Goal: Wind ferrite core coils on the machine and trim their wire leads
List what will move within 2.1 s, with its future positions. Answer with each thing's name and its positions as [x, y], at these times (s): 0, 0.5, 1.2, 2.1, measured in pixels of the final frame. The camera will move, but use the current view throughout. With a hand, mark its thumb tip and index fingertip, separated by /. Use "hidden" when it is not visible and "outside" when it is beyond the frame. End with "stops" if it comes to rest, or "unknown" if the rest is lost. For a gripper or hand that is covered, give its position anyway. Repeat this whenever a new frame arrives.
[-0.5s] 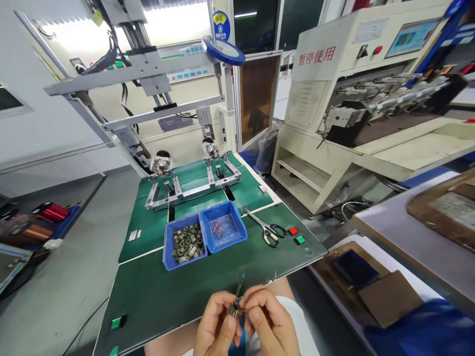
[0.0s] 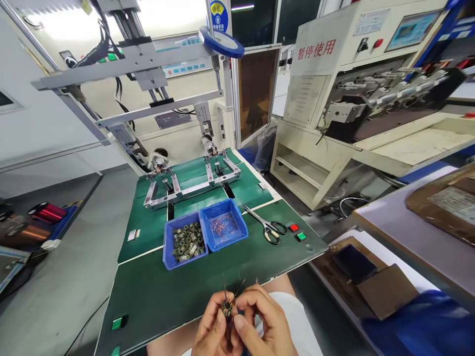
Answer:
right hand: [238, 316]/[235, 313] [241, 309]/[235, 312] [246, 306]/[245, 320] [245, 304]/[241, 318]

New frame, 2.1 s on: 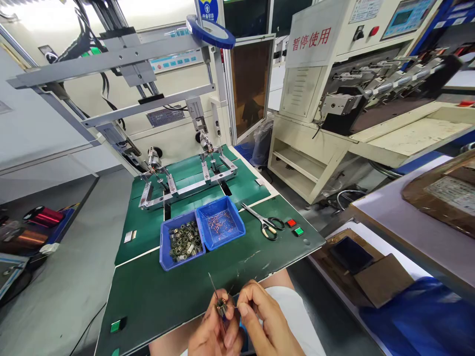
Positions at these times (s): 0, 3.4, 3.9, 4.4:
small ferrite core coil with copper wire leads: [221, 308] hidden [138, 339] [198, 332]

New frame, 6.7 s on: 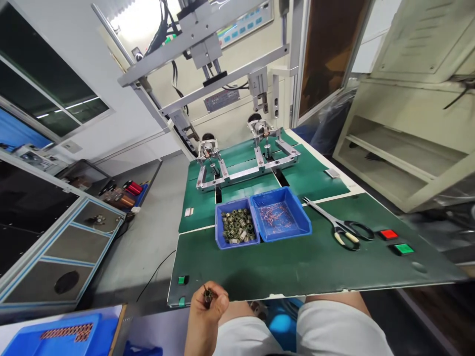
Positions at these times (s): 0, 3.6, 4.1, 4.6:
small ferrite core coil with copper wire leads: [209, 296] [221, 296] [219, 296] [241, 297]
left hand: [226, 295]/[224, 301] [242, 295]/[238, 306] [227, 295]/[231, 297] [231, 298]/[248, 286]

